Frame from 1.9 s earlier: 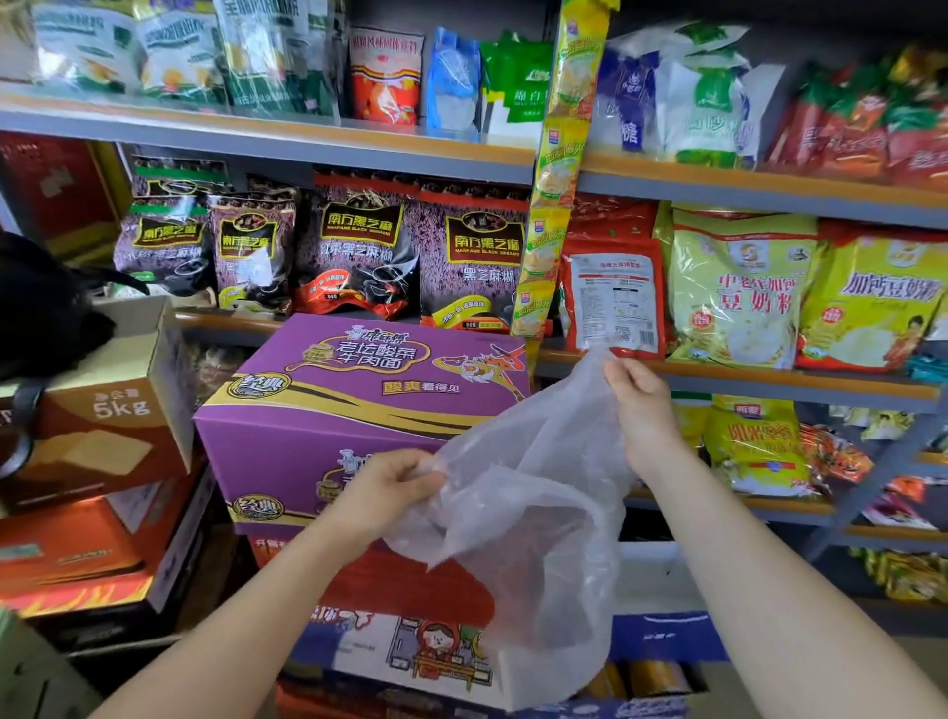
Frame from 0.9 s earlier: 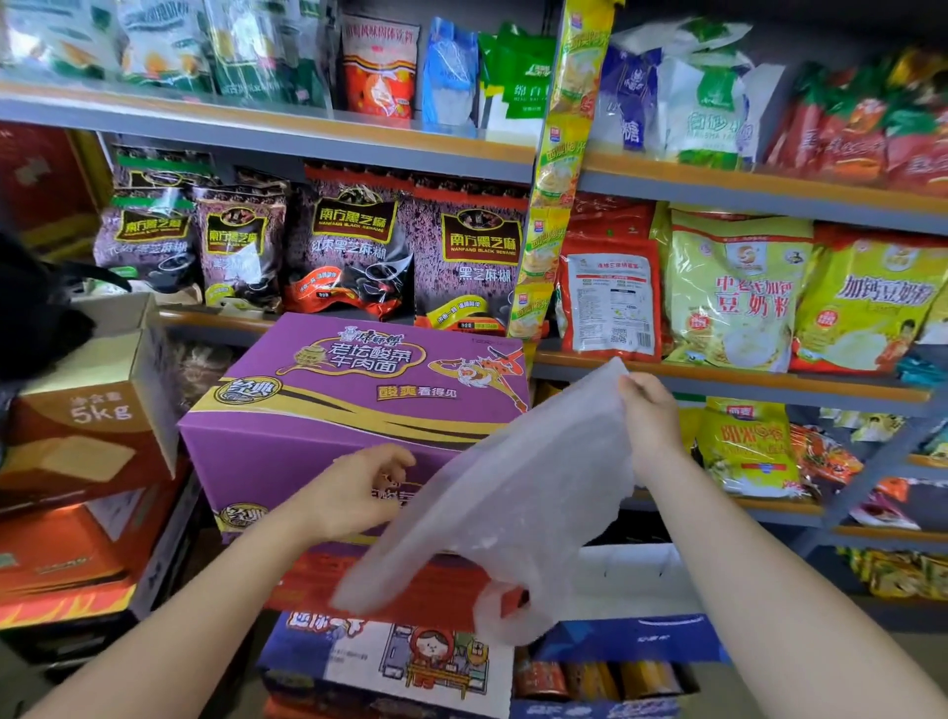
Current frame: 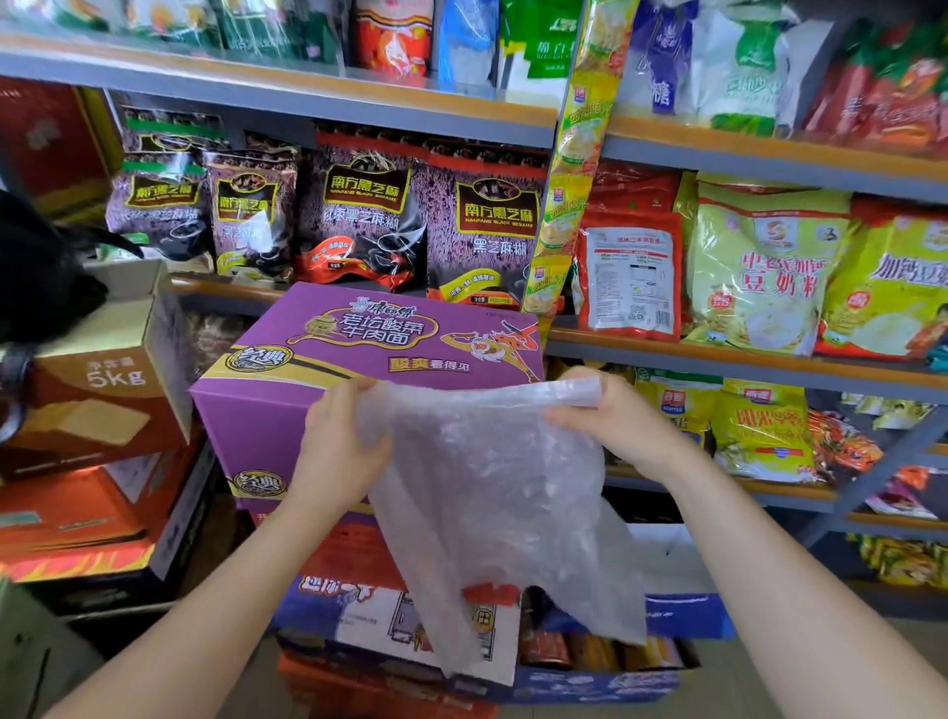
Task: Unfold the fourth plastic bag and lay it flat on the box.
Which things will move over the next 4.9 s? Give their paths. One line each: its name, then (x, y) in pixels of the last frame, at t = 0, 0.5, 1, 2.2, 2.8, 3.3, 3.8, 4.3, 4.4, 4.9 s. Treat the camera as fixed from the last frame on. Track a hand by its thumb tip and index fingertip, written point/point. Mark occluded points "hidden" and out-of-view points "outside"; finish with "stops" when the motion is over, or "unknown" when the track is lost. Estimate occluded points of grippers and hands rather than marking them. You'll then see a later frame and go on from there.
translucent white plastic bag: (489, 489) (486, 520) (452, 427) (393, 426) (395, 410) (397, 373) (406, 379) (414, 394) (417, 398) (405, 361)
left hand: (389, 420)/(375, 388) (511, 392)/(494, 391) (373, 281)/(367, 292) (418, 326)/(388, 319) (397, 294)/(391, 289) (374, 349)/(393, 308) (409, 304)/(399, 302) (402, 314)/(383, 282) (404, 316)/(383, 283) (376, 338)/(374, 331)
right hand: (538, 410)/(548, 409) (503, 406)/(492, 414) (468, 336)/(482, 313) (499, 343)/(506, 352) (466, 325)/(466, 326) (401, 337)/(430, 310) (435, 316)/(467, 293) (459, 320)/(472, 298) (483, 322)/(499, 301) (377, 340)/(397, 312)

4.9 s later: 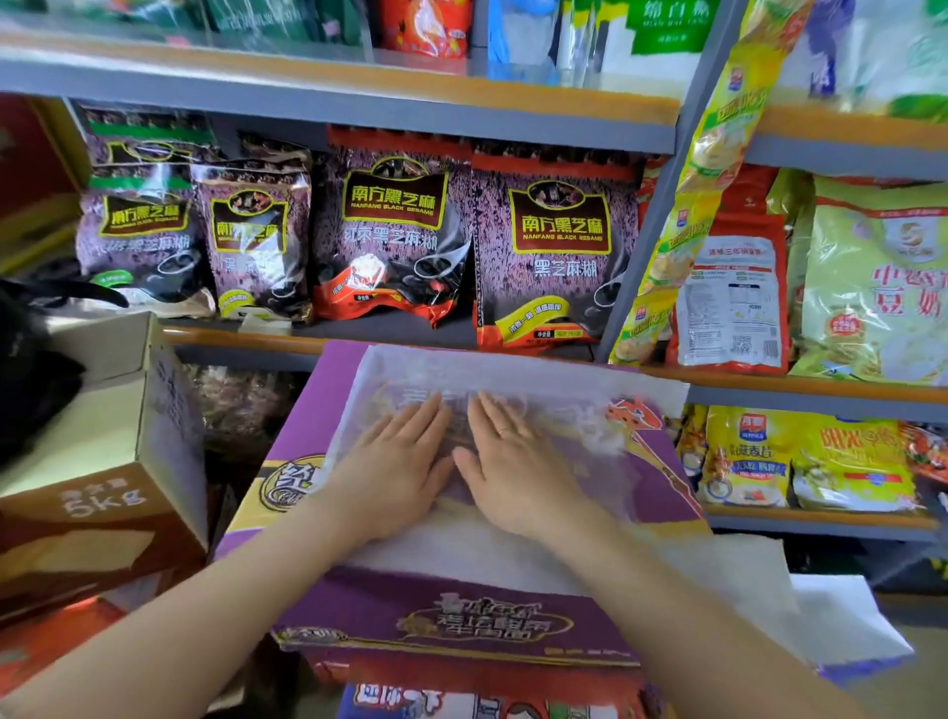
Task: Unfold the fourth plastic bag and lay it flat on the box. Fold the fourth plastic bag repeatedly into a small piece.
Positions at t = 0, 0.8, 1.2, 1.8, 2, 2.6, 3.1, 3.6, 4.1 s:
translucent white plastic bag: (496, 467) (488, 489) (509, 480) (526, 491) (505, 483) (525, 482) (524, 509) (499, 473) (486, 459)
left hand: (462, 448)/(443, 415) (534, 621)/(505, 540) (551, 541)/(531, 507) (571, 605)/(536, 488) (531, 625)/(516, 525) (444, 599)/(430, 515) (366, 546)/(376, 578) (369, 412)/(373, 442) (370, 448)/(359, 402)
right hand: (457, 442)/(474, 392) (599, 636)/(580, 512) (717, 530)/(674, 504) (597, 582)/(579, 485) (532, 628)/(540, 495) (550, 607)/(527, 504) (596, 568)/(634, 559) (562, 418)/(573, 436) (544, 408)/(556, 414)

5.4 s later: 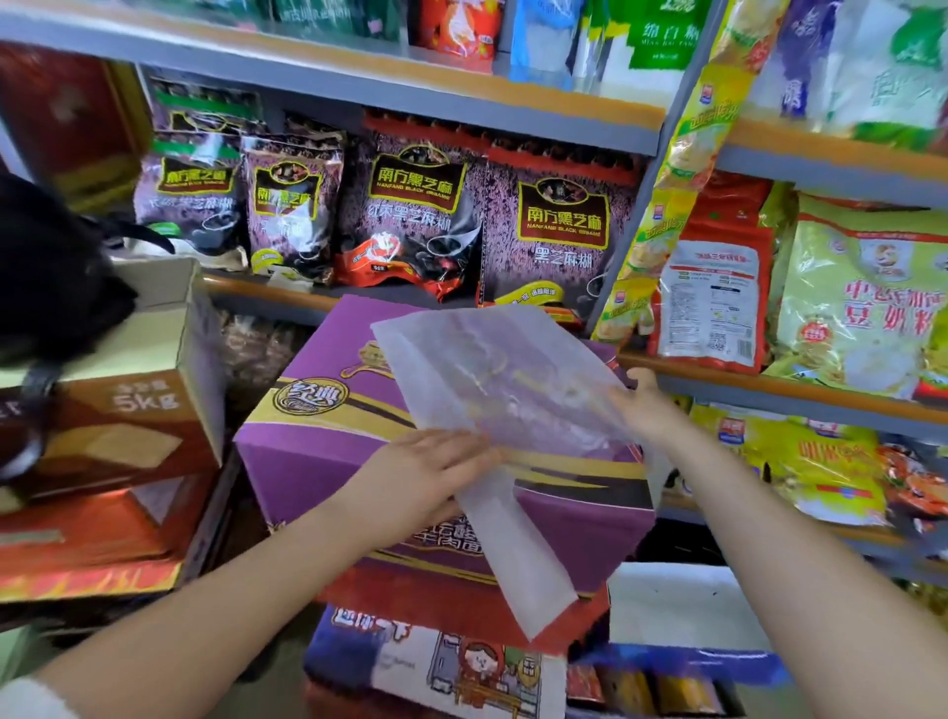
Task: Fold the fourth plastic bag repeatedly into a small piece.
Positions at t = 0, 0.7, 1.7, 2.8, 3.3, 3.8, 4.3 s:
translucent white plastic bag: (511, 415) (491, 393) (484, 379) (479, 363) stops
left hand: (467, 508)/(496, 454) (376, 396)/(366, 424) (442, 325)/(423, 309) (458, 332)/(448, 290) (466, 387)/(451, 322) (463, 351)/(463, 312) (454, 384)/(472, 325)
right hand: (603, 386)/(627, 372) (604, 376)/(625, 412) (579, 335)/(586, 349) (530, 325)/(558, 290) (470, 342)/(479, 295) (464, 358)/(464, 322) (449, 389)/(477, 335)

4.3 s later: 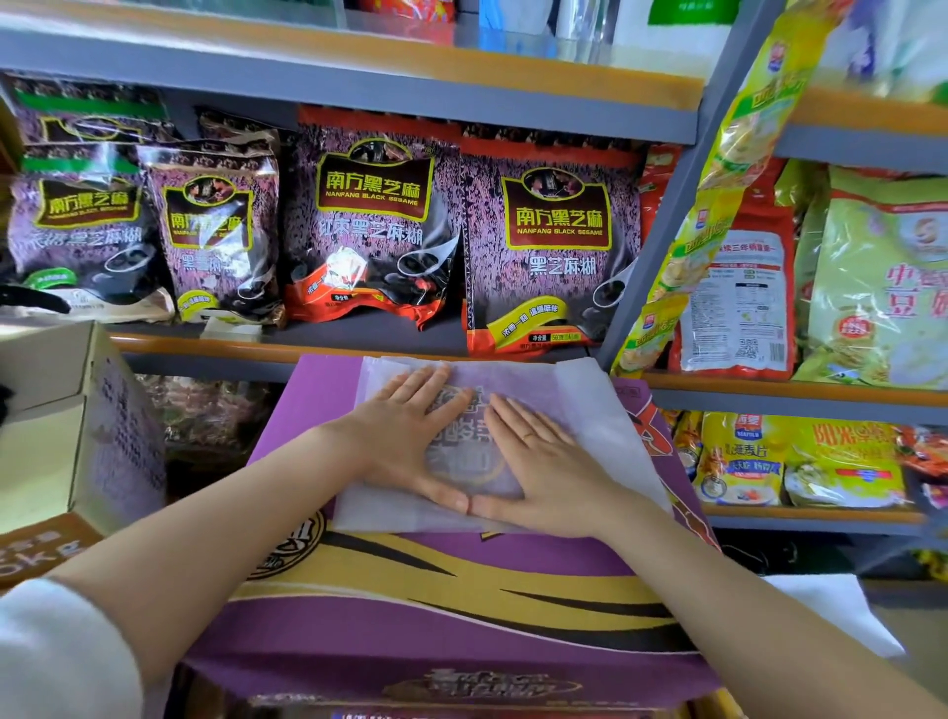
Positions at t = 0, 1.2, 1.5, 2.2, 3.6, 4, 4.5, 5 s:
translucent white plastic bag: (493, 448) (510, 495) (538, 580) (546, 540) (543, 514) (529, 521) (542, 511) (540, 520)
left hand: (470, 501)/(473, 383) outside/(604, 595) outside/(601, 670) (488, 575)/(444, 523) (546, 610)/(469, 448) (547, 611)/(464, 447) (566, 532)/(531, 448) (538, 582)/(490, 480)
right hand: (461, 495)/(482, 399) (611, 457)/(652, 467) (659, 559)/(634, 531) (605, 464)/(592, 481) (485, 496)/(474, 439) (554, 475)/(553, 422) (570, 477)/(569, 423) (575, 478)/(567, 412)

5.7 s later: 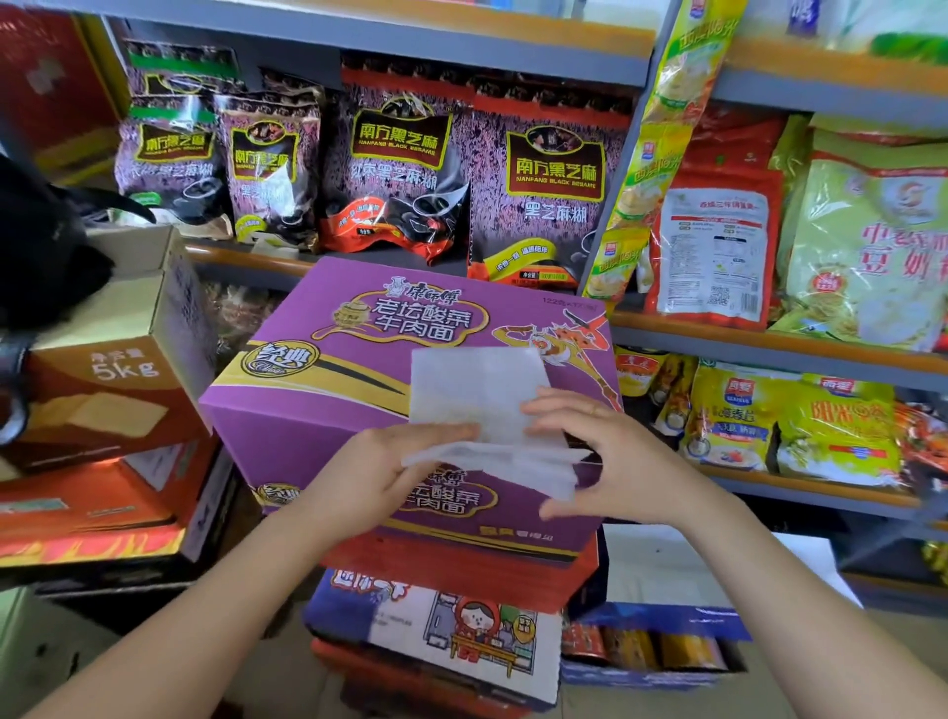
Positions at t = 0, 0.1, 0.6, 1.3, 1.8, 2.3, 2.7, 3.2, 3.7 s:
translucent white plastic bag: (486, 415) (488, 409) (497, 392) (495, 391) (478, 392) (488, 395) (487, 403) (655, 463) (798, 447)
left hand: (451, 444)/(484, 421) (443, 430)/(478, 407) (456, 353)/(429, 370) (470, 399)/(472, 332) (487, 426)/(470, 333) (461, 438)/(496, 355) (456, 465)/(489, 384) (614, 464)/(623, 454) (760, 461)/(746, 454)
right hand: (530, 507)/(514, 442) (523, 455)/(510, 429) (543, 380)/(570, 403) (556, 369)/(572, 364) (496, 375)/(501, 336) (521, 380)/(530, 343) (476, 429)/(492, 372) (667, 479)/(647, 441) (820, 429)/(821, 433)

